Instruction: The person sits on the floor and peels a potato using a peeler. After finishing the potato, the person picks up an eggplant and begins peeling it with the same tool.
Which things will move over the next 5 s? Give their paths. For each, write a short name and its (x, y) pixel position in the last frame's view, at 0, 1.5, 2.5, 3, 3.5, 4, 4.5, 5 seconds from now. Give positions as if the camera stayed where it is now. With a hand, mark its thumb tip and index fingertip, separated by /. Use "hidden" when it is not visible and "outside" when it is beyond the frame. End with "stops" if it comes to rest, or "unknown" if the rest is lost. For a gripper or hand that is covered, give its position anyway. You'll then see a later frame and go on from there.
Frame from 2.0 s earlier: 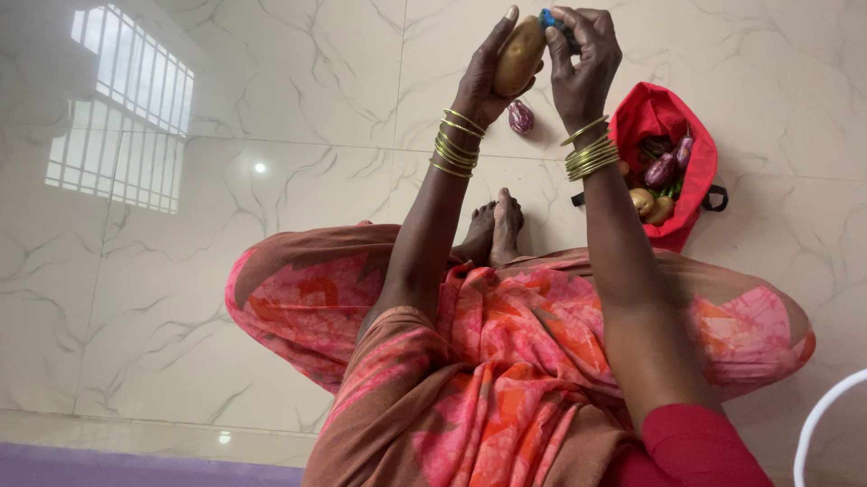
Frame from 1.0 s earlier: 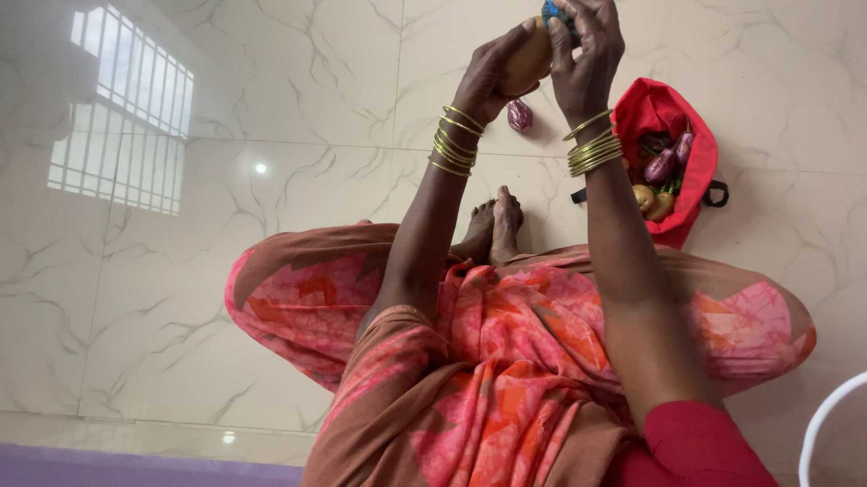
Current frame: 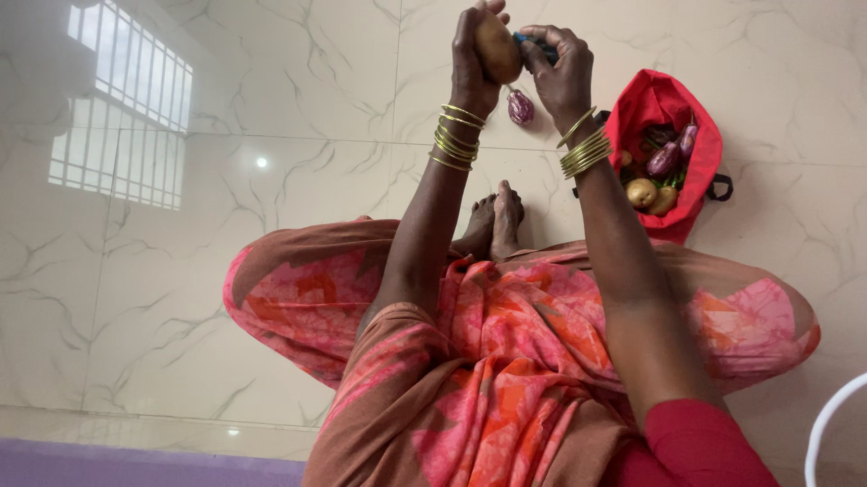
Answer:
large oblong potato: (497, 50) (420, 120) (420, 120) (415, 133) stops
small blue peeler: (531, 45) (592, 96) (593, 107) (594, 113) (530, 63) (525, 47) (519, 42) (522, 31)
plump purple eggplant: (664, 160) (664, 160) (669, 149) (586, 83) (488, 81) (486, 74) (510, 70) (500, 62)
left hand: (472, 13)/(496, 8) (433, 133)/(402, 117) (424, 119)/(399, 113) (491, 66)/(493, 69) (478, 57)/(496, 62) (480, 38)/(498, 50) (503, 25)/(525, 34) (494, 20)/(511, 36)
right hand: (524, 40)/(522, 28) (594, 89)/(592, 84) (651, 153)/(682, 144) (590, 86)/(593, 81) (529, 64)/(530, 48) (515, 50)/(527, 40) (536, 54)/(520, 34) (523, 42)/(527, 25)

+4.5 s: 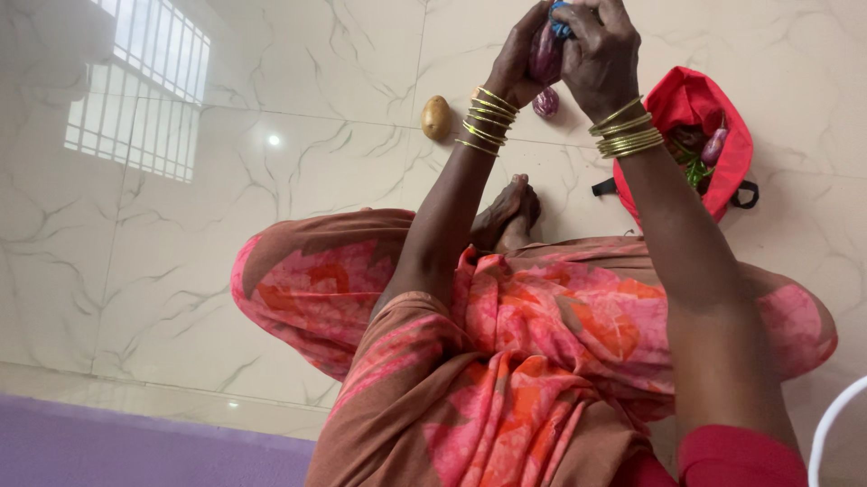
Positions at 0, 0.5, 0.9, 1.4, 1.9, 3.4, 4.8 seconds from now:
small blue peeler: (559, 22) (564, 10) (561, 10) (553, 10) (526, 43) (553, 12) (523, 49)
plump purple eggplant: (546, 53) (537, 43) (544, 44) (539, 43) (517, 16) (542, 47) (514, 17)
left hand: (540, 4)/(563, 15) outside/(548, 17) outside/(552, 14) outside/(555, 2) outside outside/(557, 14) outside
right hand: (576, 36)/(562, 13) (563, 23)/(569, 4) (570, 16)/(571, 7) (558, 19)/(561, 1) (516, 62)/(512, 48) (558, 20)/(556, 8) (513, 69)/(509, 53)

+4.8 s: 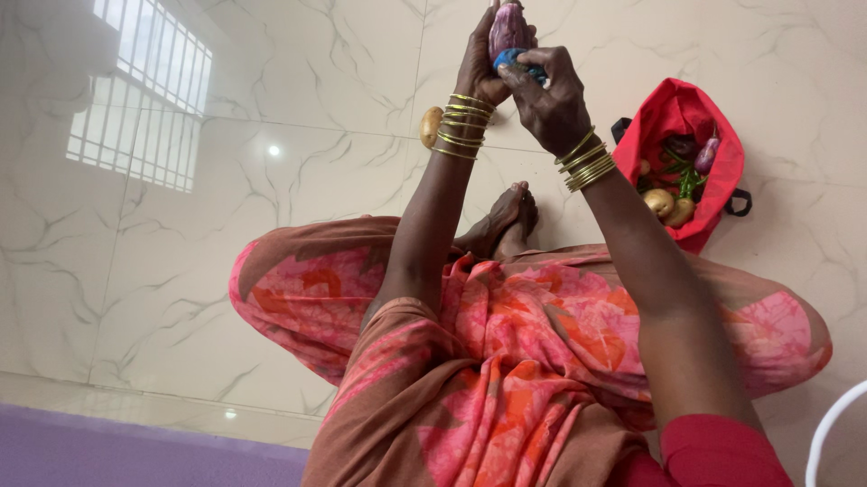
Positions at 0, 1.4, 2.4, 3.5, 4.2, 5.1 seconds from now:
small blue peeler: (516, 62) (526, 53) (530, 45) (542, 32) (526, 60) (514, 61)
plump purple eggplant: (508, 32) (522, 31) (523, 40) (532, 60) (520, 34) (503, 31)
left hand: (492, 2)/(517, 10) (509, 5)/(533, 12) (513, 9)/(531, 17) (533, 11)/(552, 21) (512, 2)/(519, 21) (488, 1)/(511, 5)
right hand: (507, 81)/(503, 66) (522, 65)/(516, 50) (528, 55)/(524, 41) (548, 37)/(547, 25) (514, 71)/(508, 56) (510, 76)/(502, 63)

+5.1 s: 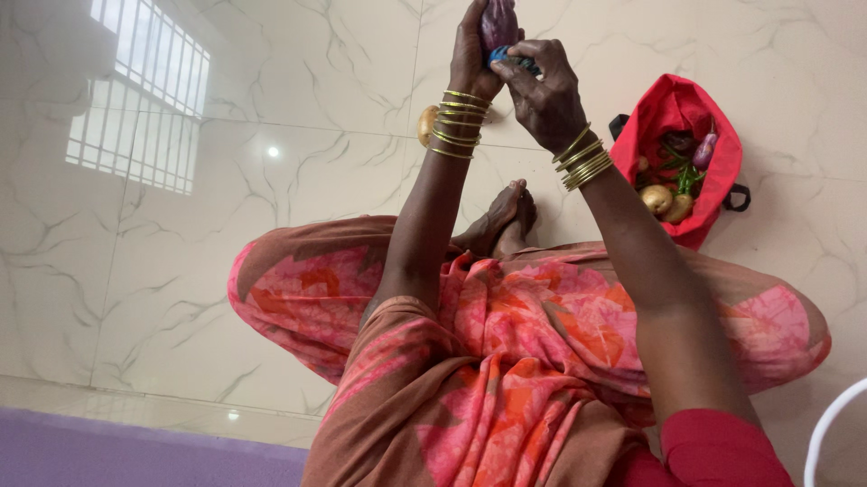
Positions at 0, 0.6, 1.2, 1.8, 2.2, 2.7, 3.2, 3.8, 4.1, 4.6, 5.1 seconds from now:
small blue peeler: (509, 58) (544, 19) (528, 39) (513, 51) (535, 27) (513, 50) (539, 23) (510, 56) (535, 31) (513, 48) (534, 31)
plump purple eggplant: (499, 28) (529, 49) (519, 40) (502, 28) (525, 47) (506, 27) (526, 53) (502, 30) (522, 48) (505, 25) (522, 41)
left hand: outside/(506, 2) (519, 7)/(543, 15) (513, 6)/(529, 14) outside/(510, 5) (514, 4)/(538, 20) (494, 0)/(512, 3) (525, 4)/(543, 24) outside/(504, 1) (518, 2)/(541, 16) outside/(510, 5) (517, 2)/(537, 8)
right hand: (505, 74)/(497, 60) (546, 32)/(547, 19) (527, 48)/(525, 35) (512, 67)/(505, 53) (539, 38)/(536, 24) (511, 68)/(500, 54) (540, 33)/(539, 21) (505, 73)/(496, 60) (535, 38)/(533, 25) (514, 64)/(508, 52) (535, 42)/(531, 29)

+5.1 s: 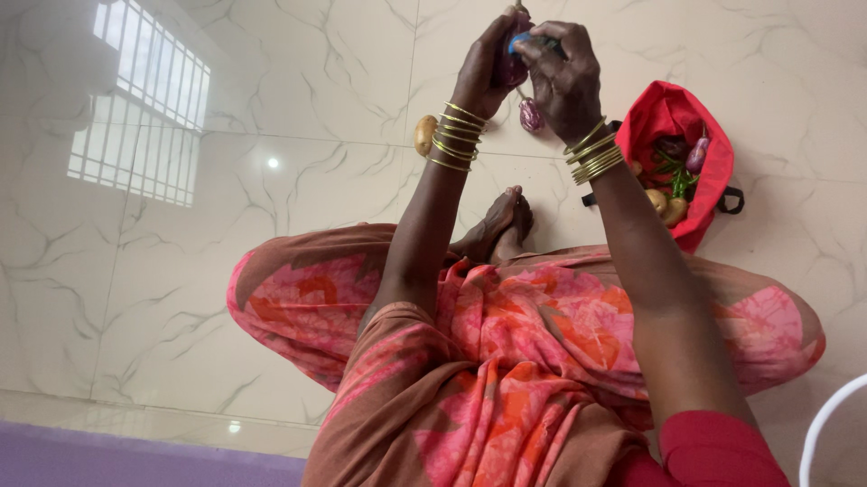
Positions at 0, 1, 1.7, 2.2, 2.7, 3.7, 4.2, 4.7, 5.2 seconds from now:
small blue peeler: (522, 43) (522, 44) (499, 64) (521, 43) (505, 53) (530, 35) (512, 58) (531, 33) (509, 61)
plump purple eggplant: (511, 53) (510, 53) (488, 35) (509, 48) (497, 40) (517, 55) (502, 36) (518, 56) (501, 39)
left hand: (505, 16)/(525, 21) (503, 11)/(524, 20) (463, 5)/(493, 13) (500, 7)/(521, 18) (480, 4)/(501, 17) (504, 11)/(528, 18) (491, 10)/(509, 9) (509, 11)/(532, 26) (483, 7)/(496, 18)
right hand: (523, 54)/(518, 42) (524, 54)/(519, 42) (500, 81)/(491, 70) (522, 53)/(518, 43) (510, 69)/(503, 59) (532, 46)/(529, 34) (515, 72)/(503, 61) (530, 46)/(528, 35) (508, 78)/(498, 66)

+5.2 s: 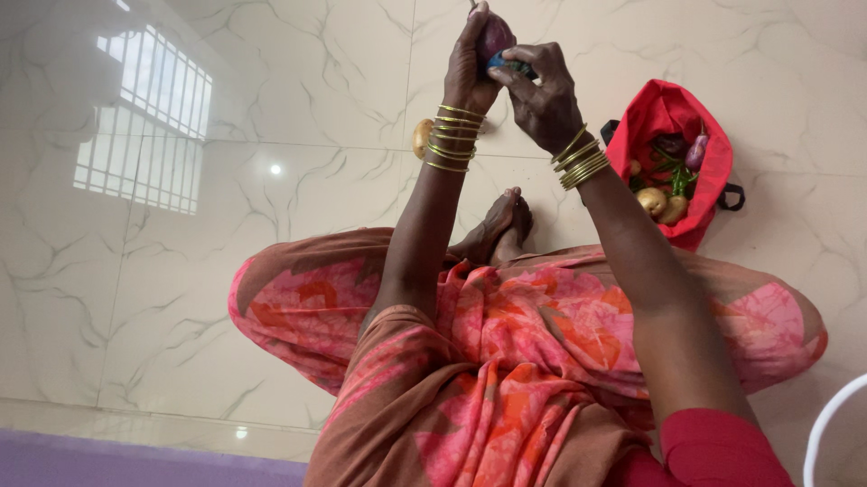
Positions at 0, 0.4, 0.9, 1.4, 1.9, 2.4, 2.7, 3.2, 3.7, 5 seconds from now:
small blue peeler: (503, 64) (517, 43) (514, 45) (509, 52) (529, 32) (499, 67) (512, 45) (506, 47) (506, 54) (522, 36)
plump purple eggplant: (494, 42) (504, 47) (503, 54) (495, 49) (516, 62) (489, 36) (505, 52) (494, 46) (499, 43) (511, 65)
left hand: (476, 11)/(489, 22) (496, 21)/(519, 19) (487, 11)/(516, 25) (495, 16)/(500, 30) (510, 17)/(531, 25) (464, 10)/(490, 11) (490, 15)/(518, 16) (484, 13)/(499, 15) (483, 11)/(507, 15) (503, 16)/(525, 29)
right hand: (502, 81)/(491, 69) (517, 51)/(515, 42) (516, 55)/(512, 45) (511, 66)/(504, 54) (533, 41)/(530, 31) (501, 81)/(487, 71) (517, 54)/(512, 45) (508, 62)/(504, 53) (509, 67)/(501, 58) (525, 46)/(521, 36)

